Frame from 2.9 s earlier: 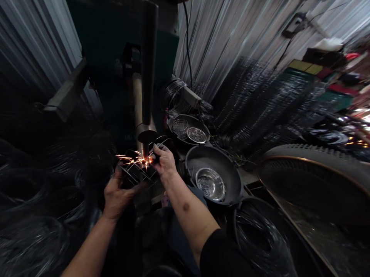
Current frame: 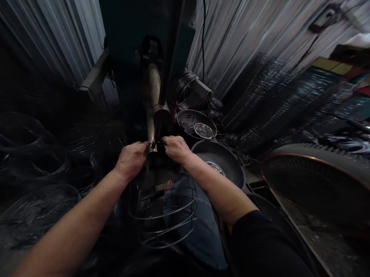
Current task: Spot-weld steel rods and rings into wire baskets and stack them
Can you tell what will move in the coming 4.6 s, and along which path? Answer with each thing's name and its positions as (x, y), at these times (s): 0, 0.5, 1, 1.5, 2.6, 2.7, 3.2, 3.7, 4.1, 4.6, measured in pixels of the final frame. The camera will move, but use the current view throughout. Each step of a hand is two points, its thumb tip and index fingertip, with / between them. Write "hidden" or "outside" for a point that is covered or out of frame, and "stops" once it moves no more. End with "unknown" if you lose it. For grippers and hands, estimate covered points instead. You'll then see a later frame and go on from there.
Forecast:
round wire basket with hoop: (164, 206) (163, 208) (150, 208) (155, 220) (157, 224) (159, 221) (160, 210) (160, 207) (159, 205) (160, 204)
left hand: (147, 148)/(151, 146) (148, 147)/(151, 147) (148, 159)/(150, 155) (148, 181)/(152, 170) (146, 161)/(146, 162) (147, 159)/(147, 159) (147, 148)/(148, 149) stops
right hand: (165, 144)/(162, 145) (165, 144)/(160, 143) (165, 157)/(160, 156) (165, 184)/(165, 179) (165, 158)/(163, 157) (165, 156)/(163, 155) (166, 146)/(162, 145) (167, 145)/(164, 144) (168, 145)/(164, 143) (170, 145)/(164, 144)

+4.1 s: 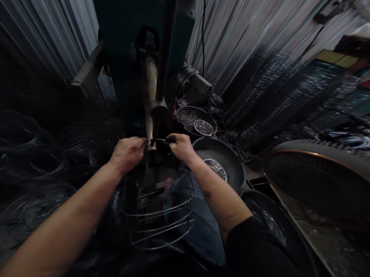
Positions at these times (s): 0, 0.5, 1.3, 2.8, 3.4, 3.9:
round wire basket with hoop: (158, 205) (159, 203) (159, 200) (148, 220) (151, 220) (150, 206)
left hand: (145, 144)/(146, 144) (145, 145)/(147, 145) (144, 145)/(146, 143) (129, 212)/(128, 201) (122, 210)/(124, 200) (129, 163)/(128, 162)
right hand: (167, 143)/(163, 141) (169, 143)/(163, 142) (170, 144)/(162, 142) (168, 202)/(167, 193) (165, 200)/(165, 198) (164, 153)/(166, 154)

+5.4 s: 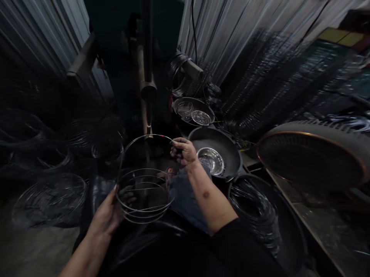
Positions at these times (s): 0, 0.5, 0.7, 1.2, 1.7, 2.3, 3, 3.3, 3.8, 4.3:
round wire basket with hoop: (145, 185) (140, 180) (141, 180) (143, 177) (134, 170) (129, 166) (128, 151) (127, 146) (124, 142) (122, 138)
short steel rod: hidden hidden hidden hidden (212, 161) (154, 154) (151, 139) (150, 134) (149, 130) hidden
left hand: (120, 186)/(128, 189) (113, 183)/(110, 199) (115, 184)/(115, 199) (121, 179)/(122, 194) (122, 173)/(124, 173) (117, 170)/(117, 167) (119, 153)/(118, 153) (118, 148)/(119, 148) (118, 141)/(118, 140) (115, 134)/(116, 140)
right hand: (172, 143)/(174, 142) (194, 149)/(194, 147) (201, 164)/(202, 163) (201, 164)/(203, 165) (208, 162)/(209, 162) (155, 155)/(157, 157) (151, 140)/(156, 143) (149, 136)/(154, 139) (148, 130)/(153, 132) (132, 144)/(133, 144)

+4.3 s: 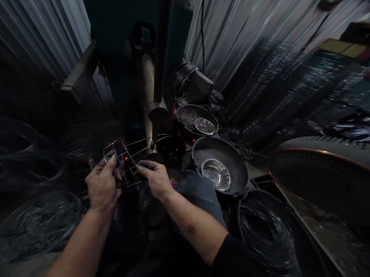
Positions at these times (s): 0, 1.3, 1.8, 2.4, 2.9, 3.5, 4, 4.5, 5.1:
round wire basket with hoop: (125, 160) (126, 226) (139, 214) (121, 203) (132, 205) (147, 212) (148, 195) (141, 179) (135, 165)
short steel rod: hidden hidden hidden (218, 192) (163, 184) (154, 204) (165, 188) (159, 172) (155, 151)
left hand: (117, 155)/(118, 161) (134, 261)/(134, 250) (124, 215)/(126, 197) (99, 208)/(103, 197) (113, 207)/(114, 197) (150, 214)/(145, 200) (152, 194)/(148, 182) (150, 178)/(148, 167) (149, 157)/(147, 154)

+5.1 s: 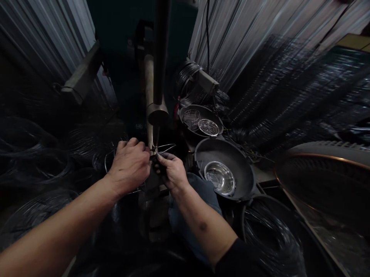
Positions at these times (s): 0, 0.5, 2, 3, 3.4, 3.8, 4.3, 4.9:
round wire basket with hoop: (134, 168) (133, 172) (136, 176) (128, 239) outside hidden hidden hidden
round wire basket frame: (48, 226) (48, 226) (48, 226) (48, 226) (48, 226) (48, 226) (48, 226) (36, 243)
left hand: (149, 159)/(147, 156) (151, 155)/(146, 158) (151, 148)/(142, 145) outside/(123, 247) unknown
right hand: (155, 156)/(157, 156) (156, 152)/(158, 153) (139, 191)/(142, 184) unknown

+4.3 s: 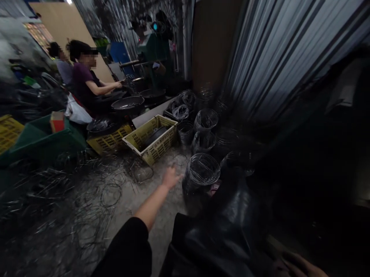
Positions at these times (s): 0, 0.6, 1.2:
round wire basket frame: (204, 169) (203, 169) (280, 223)
left hand: (179, 169)/(177, 165) (208, 158)/(205, 157) (311, 198)/(295, 189)

